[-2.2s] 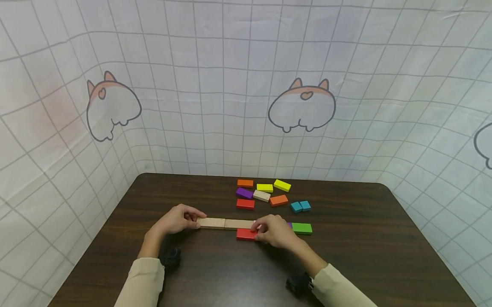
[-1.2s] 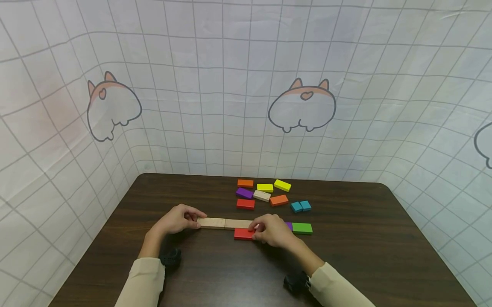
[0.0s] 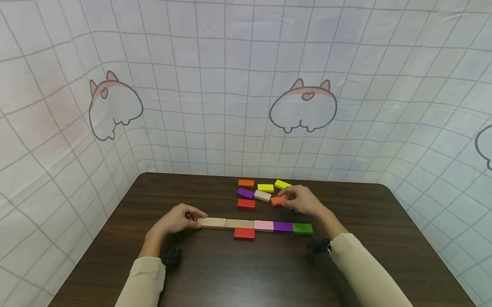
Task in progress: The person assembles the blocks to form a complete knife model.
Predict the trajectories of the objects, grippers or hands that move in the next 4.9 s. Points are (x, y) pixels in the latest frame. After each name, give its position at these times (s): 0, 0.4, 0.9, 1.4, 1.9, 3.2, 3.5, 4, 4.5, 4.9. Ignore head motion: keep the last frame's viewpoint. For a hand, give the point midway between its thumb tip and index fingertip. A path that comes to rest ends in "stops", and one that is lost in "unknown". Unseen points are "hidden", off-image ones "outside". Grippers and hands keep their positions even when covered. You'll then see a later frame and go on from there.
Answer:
orange block: (279, 200) (279, 200) (279, 200) (280, 201) (281, 200) (281, 222) (279, 230) (275, 239) stops
right hand: (278, 199) (285, 194) (281, 196) (280, 199) (281, 198) (282, 221) (280, 228) (276, 236) stops

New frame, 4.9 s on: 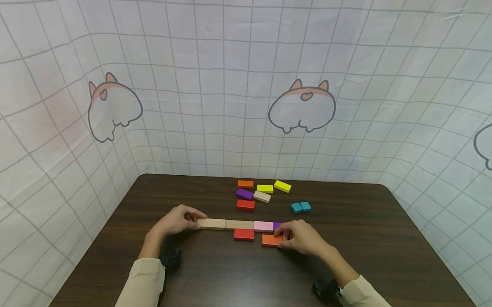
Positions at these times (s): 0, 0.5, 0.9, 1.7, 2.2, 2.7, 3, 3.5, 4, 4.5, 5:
orange block: (273, 240) (270, 238) (268, 237) (264, 235) stops
short plain wooden block: (262, 197) (262, 197) (262, 197) (262, 197) (262, 197) (262, 197) (262, 197) (262, 196) (263, 197) (271, 204) (287, 224)
right hand: (274, 238) (271, 235) (269, 233) (267, 232) (268, 233) (267, 221) (263, 205) (263, 196) (265, 197) (273, 204) (289, 222)

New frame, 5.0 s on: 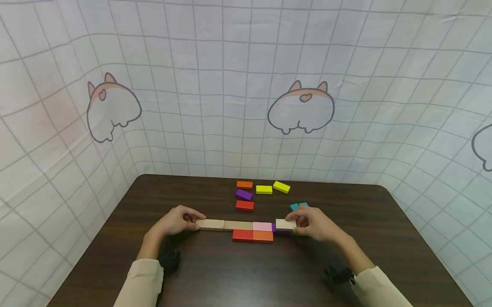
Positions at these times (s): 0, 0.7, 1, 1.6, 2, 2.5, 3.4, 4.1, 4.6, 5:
short plain wooden block: (286, 225) (289, 239) (288, 239) (285, 239) stops
right hand: (288, 223) (290, 235) (290, 235) (287, 236) (285, 236) (286, 235) (288, 191) (283, 188) (284, 188) (285, 191)

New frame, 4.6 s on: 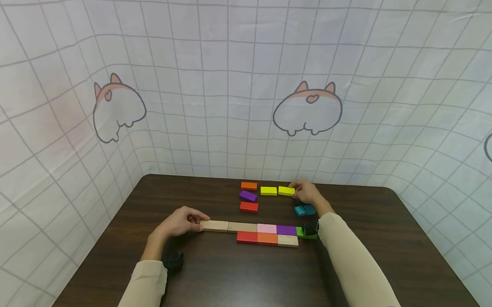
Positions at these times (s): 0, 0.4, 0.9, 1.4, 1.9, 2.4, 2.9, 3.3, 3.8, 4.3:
yellow block: (287, 191) (287, 194) (287, 197) (290, 213) (285, 237) (269, 248) (262, 252) (261, 253) (259, 252) (255, 248)
right hand: (289, 190) (290, 193) (290, 194) (293, 211) (288, 233) (273, 241) (266, 246) (266, 248) (264, 247) (260, 246)

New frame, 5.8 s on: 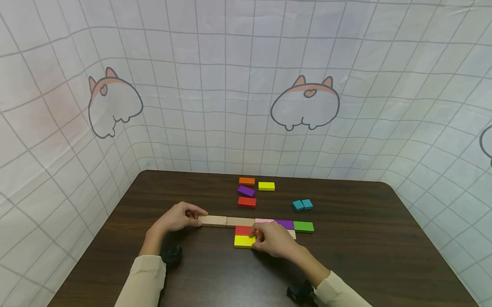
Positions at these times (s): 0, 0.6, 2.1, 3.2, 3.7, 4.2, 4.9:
red block: (247, 201) (247, 201) (247, 201) (248, 202) (260, 208) (270, 219) (275, 234)
right hand: (251, 239) (252, 237) (250, 200) (252, 202) (263, 208) (274, 219) (277, 231)

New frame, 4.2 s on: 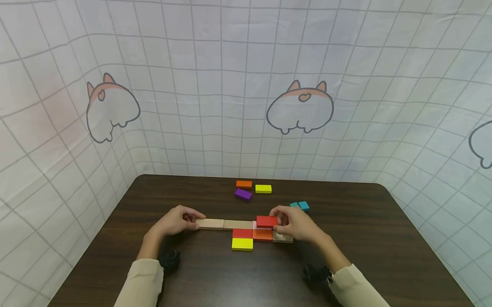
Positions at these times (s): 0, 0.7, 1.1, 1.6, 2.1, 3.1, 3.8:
red block: (267, 222) (271, 236) (271, 243) (271, 245) (272, 247) (266, 245) (264, 245)
right hand: (271, 221) (274, 233) (275, 240) (275, 241) (275, 243) (270, 242) (269, 241)

